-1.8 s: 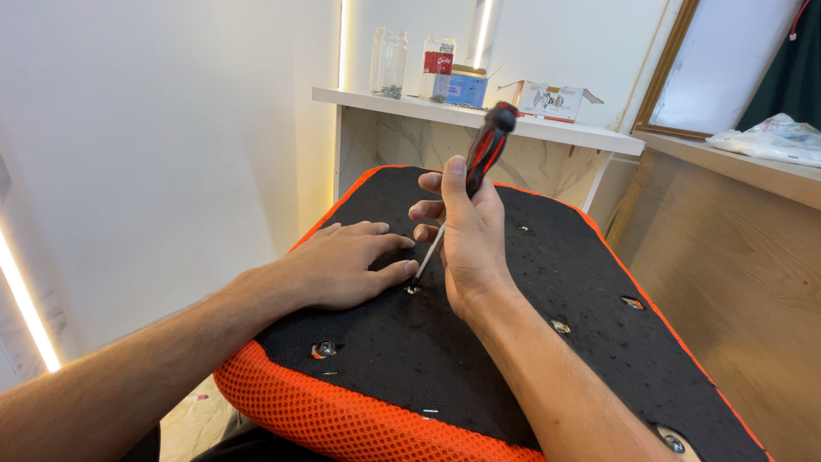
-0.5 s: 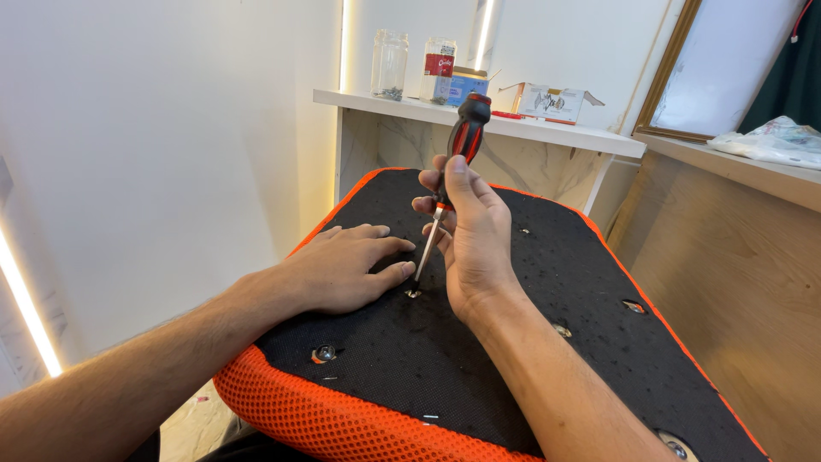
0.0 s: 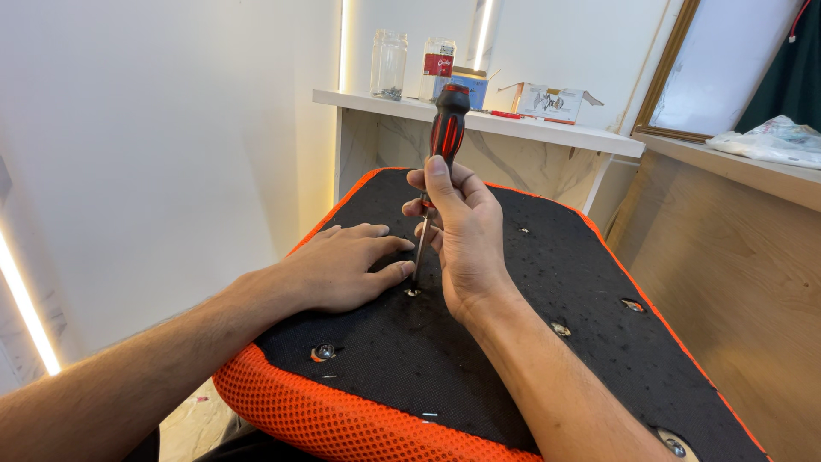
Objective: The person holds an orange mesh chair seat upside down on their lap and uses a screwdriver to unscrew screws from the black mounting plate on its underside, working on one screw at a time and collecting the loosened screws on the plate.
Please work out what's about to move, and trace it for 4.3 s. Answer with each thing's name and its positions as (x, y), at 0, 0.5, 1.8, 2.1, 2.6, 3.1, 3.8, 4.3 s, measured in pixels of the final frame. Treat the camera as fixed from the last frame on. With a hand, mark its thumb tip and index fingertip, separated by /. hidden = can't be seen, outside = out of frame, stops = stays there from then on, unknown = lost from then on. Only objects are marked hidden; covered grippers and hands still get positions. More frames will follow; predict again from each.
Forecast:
red and black screwdriver: (432, 193) (441, 192) (438, 192) (444, 199) (446, 194) (434, 191) (453, 194) (462, 194)
right hand: (440, 159)/(422, 168) (441, 161)/(433, 167) (450, 158)/(427, 168) (480, 163)/(431, 164) (476, 160)/(430, 159) (459, 153)/(420, 156) (475, 155)/(435, 164) (460, 145)/(437, 167)

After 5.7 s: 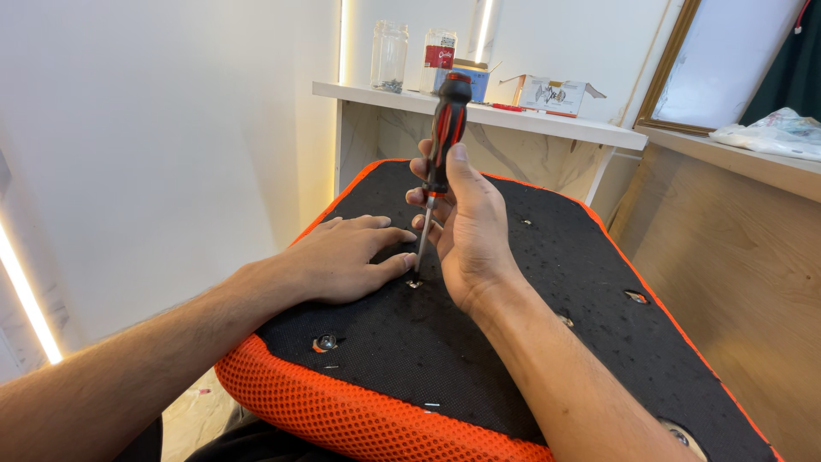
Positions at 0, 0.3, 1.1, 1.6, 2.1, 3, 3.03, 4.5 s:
red and black screwdriver: (436, 182) (430, 185) (452, 187) (455, 192) (451, 187) (454, 188) (450, 189) (438, 184)
right hand: (460, 145)/(422, 150) (466, 149)/(414, 151) (460, 146)/(435, 161) (480, 151)/(442, 158) (480, 146)/(429, 152) (472, 149)/(432, 157) (475, 150)/(431, 156) (463, 146)/(414, 157)

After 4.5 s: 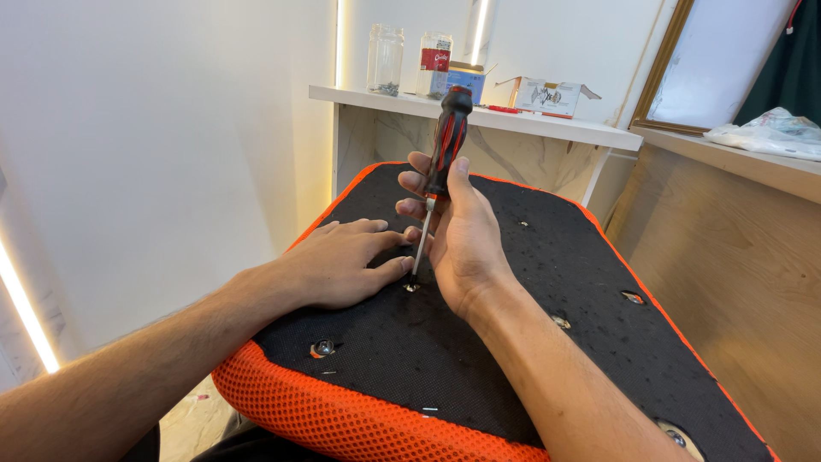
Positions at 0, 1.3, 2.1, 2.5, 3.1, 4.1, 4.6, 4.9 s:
red and black screwdriver: (436, 187) (443, 185) (446, 187) (460, 203) (450, 192) (504, 236) (586, 234) (611, 271)
silver screw: (410, 286) (411, 286) (411, 286) (408, 288) (409, 284) (414, 302) (419, 292) (423, 284)
left hand: (408, 264)/(401, 242) (408, 264)/(404, 240) (408, 265)/(404, 240) (406, 266)/(404, 242) (406, 275)/(409, 242) (403, 302)/(401, 292) (405, 293)/(388, 287) (404, 286)/(389, 276)
right hand: (461, 149)/(412, 160) (454, 147)/(433, 165) (462, 150)/(425, 161) (482, 156)/(448, 166) (485, 155)/(435, 158) (513, 207)/(505, 221) (585, 199)/(579, 217) (621, 246)/(616, 260)

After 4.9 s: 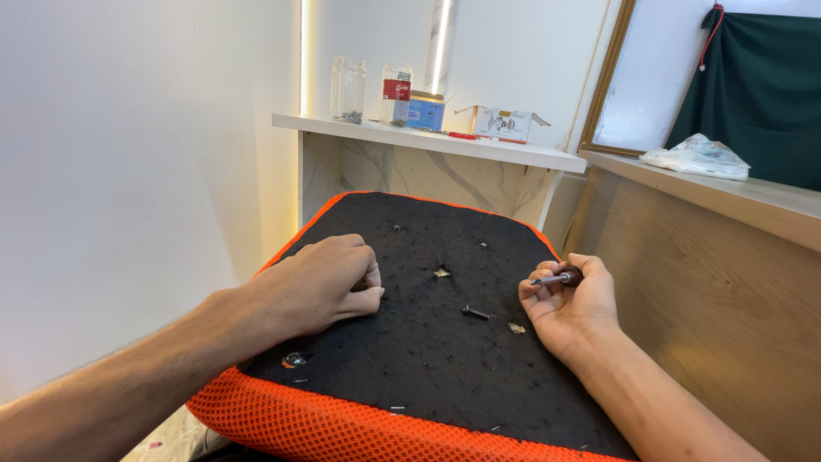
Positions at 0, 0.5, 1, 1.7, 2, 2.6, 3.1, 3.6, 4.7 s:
red and black screwdriver: (562, 277) (559, 272) (555, 270) (625, 251) (652, 282) (637, 298) (626, 299) (623, 285) (646, 281)
orange mesh chair seat with black underside: (434, 311) (434, 310) (437, 310) (435, 310) (436, 310) (423, 309) stops
left hand: (378, 297)/(363, 289) (390, 276)/(382, 269) (390, 283)/(382, 277) (390, 299)/(379, 242) (392, 301)/(376, 251) (378, 298)/(367, 257) (378, 300)/(369, 273) (417, 310)/(412, 237) (584, 333)/(551, 332)
right hand: (569, 255)/(565, 267) (567, 246)/(556, 261) (563, 244)/(550, 259) (645, 232)/(624, 243) (675, 267)/(652, 276) (645, 271)/(634, 286) (641, 276)/(620, 291) (647, 253)/(613, 268) (669, 259)/(649, 266)

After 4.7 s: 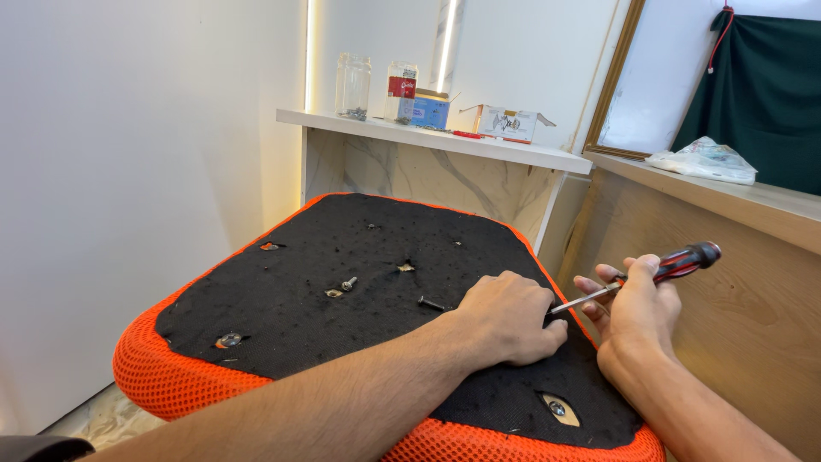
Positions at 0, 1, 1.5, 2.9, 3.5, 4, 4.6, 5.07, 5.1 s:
red and black screwdriver: (629, 281) (632, 255) (574, 219) (556, 227) (583, 226) stops
left hand: (558, 329)/(527, 329) (563, 330)/(537, 299) stops
right hand: (651, 259)/(633, 266) (621, 248)/(636, 235) (571, 205)/(600, 177) (578, 158)/(545, 185) (625, 161)/(590, 189) (634, 169)/(595, 194) (641, 165)/(584, 188) (631, 166)/(585, 187) (633, 167)/(587, 185)

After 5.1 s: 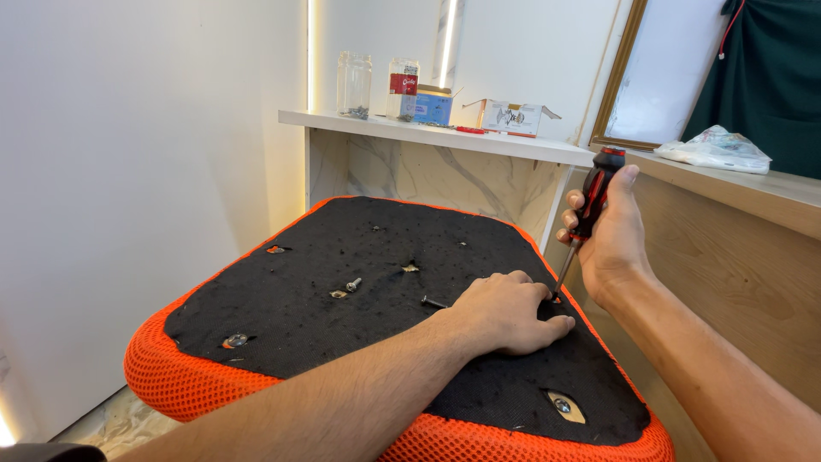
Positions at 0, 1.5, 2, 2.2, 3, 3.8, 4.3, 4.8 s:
red and black screwdriver: (584, 225) (575, 218) (572, 219) (569, 219) (574, 219) (566, 213) (570, 214) (571, 208)
left hand: (570, 325)/(541, 295) (572, 334)/(543, 313) (574, 334)/(551, 313) (575, 335)/(551, 310) (566, 324)/(536, 299) (569, 323)/(542, 292) (568, 321)/(542, 292) (580, 318)/(552, 284)
right hand: (635, 162)/(590, 181) (611, 163)/(581, 180) (611, 162)/(561, 181) (595, 159)/(566, 186) (608, 158)/(568, 182) (600, 153)/(553, 178) (615, 146)/(571, 175) (598, 137)/(568, 163)

